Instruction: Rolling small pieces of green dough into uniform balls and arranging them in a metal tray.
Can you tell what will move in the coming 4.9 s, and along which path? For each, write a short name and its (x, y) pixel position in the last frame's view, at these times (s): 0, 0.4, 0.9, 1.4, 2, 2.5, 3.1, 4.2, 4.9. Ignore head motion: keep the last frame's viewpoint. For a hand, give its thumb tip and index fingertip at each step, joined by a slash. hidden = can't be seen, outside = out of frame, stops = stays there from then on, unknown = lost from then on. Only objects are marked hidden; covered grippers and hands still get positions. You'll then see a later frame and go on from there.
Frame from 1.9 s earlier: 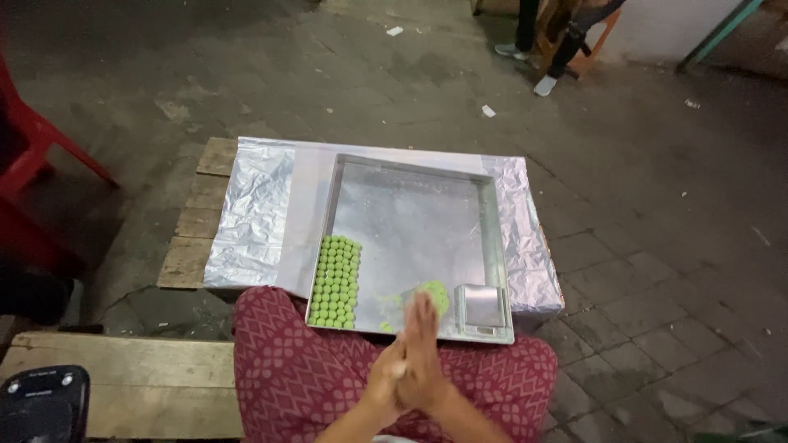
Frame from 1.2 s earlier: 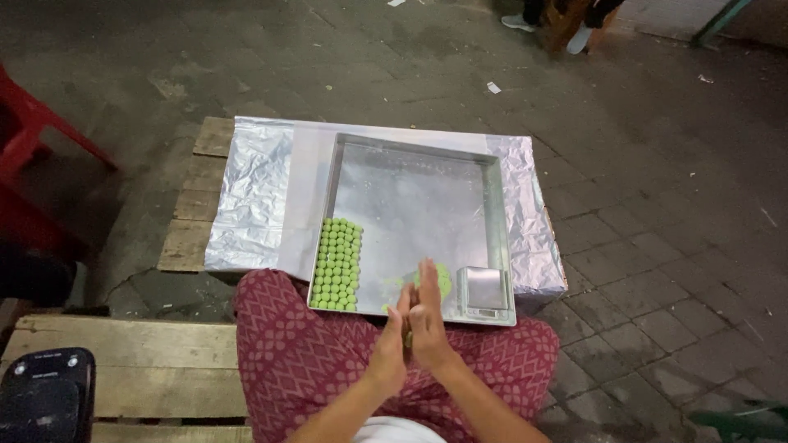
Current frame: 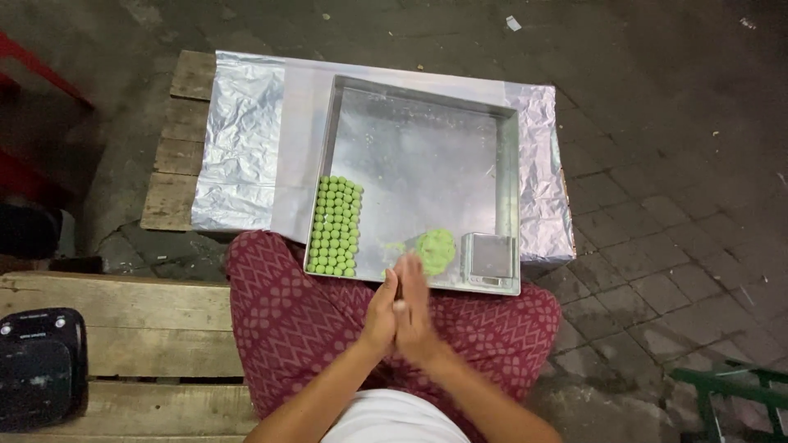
small piece of green dough: hidden hidden hidden hidden hidden hidden hidden (384, 281) (395, 311)
left hand: (400, 284)/(417, 267) (398, 295)/(396, 254) (346, 276)/(360, 275) (311, 277)/(329, 272) (340, 271)/(347, 270) (422, 274)/(415, 264) (421, 270)/(415, 263) (375, 282)/(377, 277) (390, 302)/(388, 305)
right hand: (402, 290)/(411, 251) (413, 303)/(391, 286) (394, 278)/(389, 282) (366, 270)/(360, 261) (427, 261)/(423, 253) (430, 269)/(438, 256) (428, 265)/(438, 256) (424, 275)/(430, 266) (404, 317)/(398, 307)

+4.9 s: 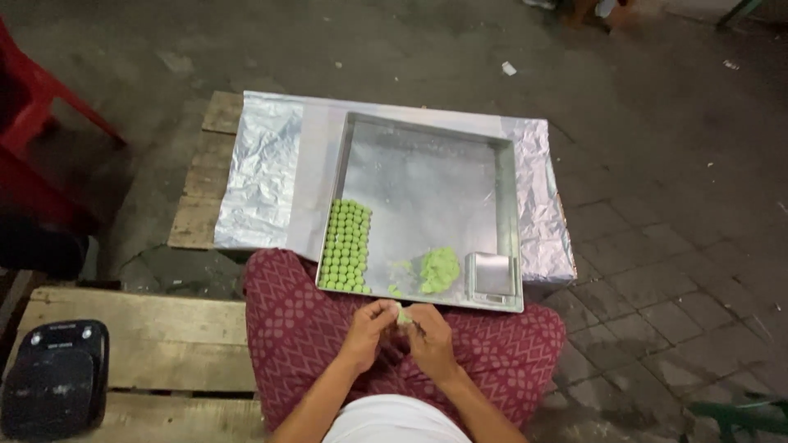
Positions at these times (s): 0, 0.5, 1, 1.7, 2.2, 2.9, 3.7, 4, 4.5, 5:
small piece of green dough: (403, 316) (409, 323) (412, 326) (416, 339) (421, 346) (414, 333) (416, 335) (419, 322) (424, 292) (421, 241)
left hand: (398, 308)/(396, 312) (405, 327)/(414, 314) (410, 327)/(414, 319) (418, 342)/(427, 334) (416, 341)/(423, 346) (414, 339)/(415, 328) (416, 341)/(419, 337) (418, 329)/(427, 318) (421, 288)/(432, 303) (419, 243)/(428, 239)
right hand: (411, 321)/(405, 312) (410, 327)/(409, 317) (412, 334)/(410, 325) (417, 342)/(425, 335) (419, 351)/(418, 338) (424, 337)/(421, 333) (418, 343)/(418, 334) (429, 325)/(422, 317) (430, 295)/(421, 284) (424, 244)/(420, 231)

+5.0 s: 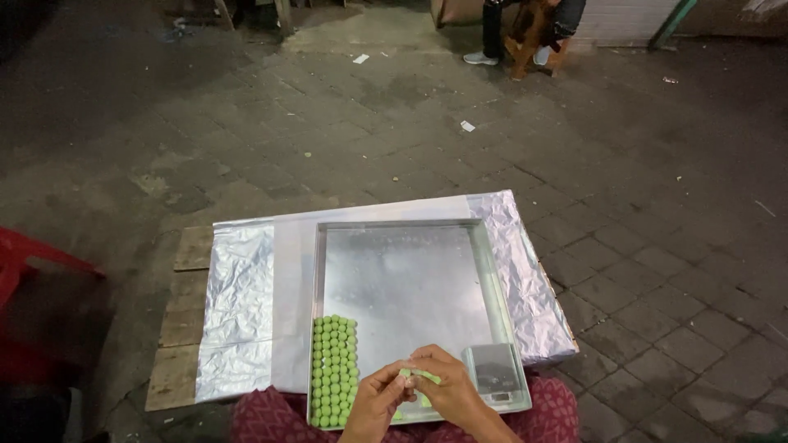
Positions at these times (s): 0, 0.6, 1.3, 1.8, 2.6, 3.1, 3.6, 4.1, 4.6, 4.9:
small piece of green dough: (405, 373) (408, 396) (371, 394) (376, 401) (403, 400) (409, 403) (408, 405) (408, 407) (407, 410) hidden
left hand: (404, 376)/(413, 363) (412, 402)/(412, 399) (373, 399)/(372, 390) (387, 404)/(378, 397) (400, 402)/(402, 395) (409, 406)/(405, 390) (412, 419)/(412, 391) (404, 406)/(404, 390) (406, 403)/(412, 396) (411, 412)/(408, 393)
right hand: (409, 378)/(402, 365) (418, 403)/(415, 401) (443, 388)/(443, 396) (439, 393)/(435, 379) (409, 405)/(406, 398) (408, 409)/(405, 402) (409, 423)/(396, 414) (407, 416)/(405, 410) stops

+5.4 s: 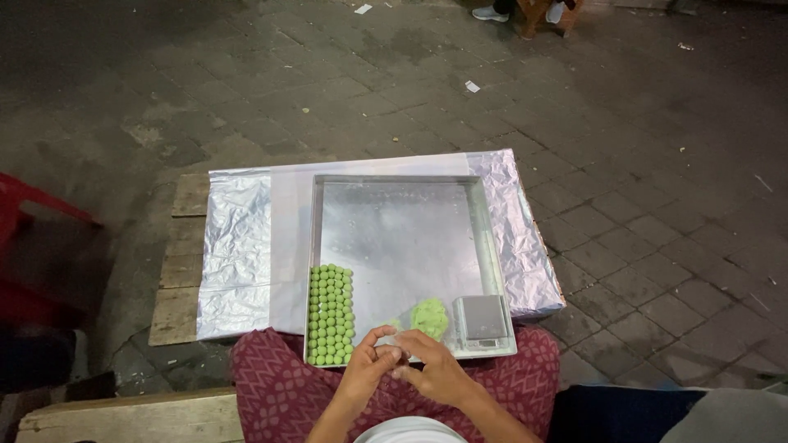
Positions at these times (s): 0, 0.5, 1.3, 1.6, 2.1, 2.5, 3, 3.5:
left hand: (399, 351)/(398, 330) (398, 349)/(398, 332) (400, 356)/(399, 344) (399, 356)/(399, 342) (401, 358)/(399, 335) (410, 374)/(410, 321) (405, 343)/(399, 303) (405, 351)/(409, 309)
right hand: (397, 368)/(389, 336) (392, 367)/(392, 340) (394, 370)/(394, 354) (395, 369)/(388, 348) (400, 366)/(403, 332) (398, 348)/(401, 309) (423, 329)/(422, 288) (412, 357)/(408, 313)

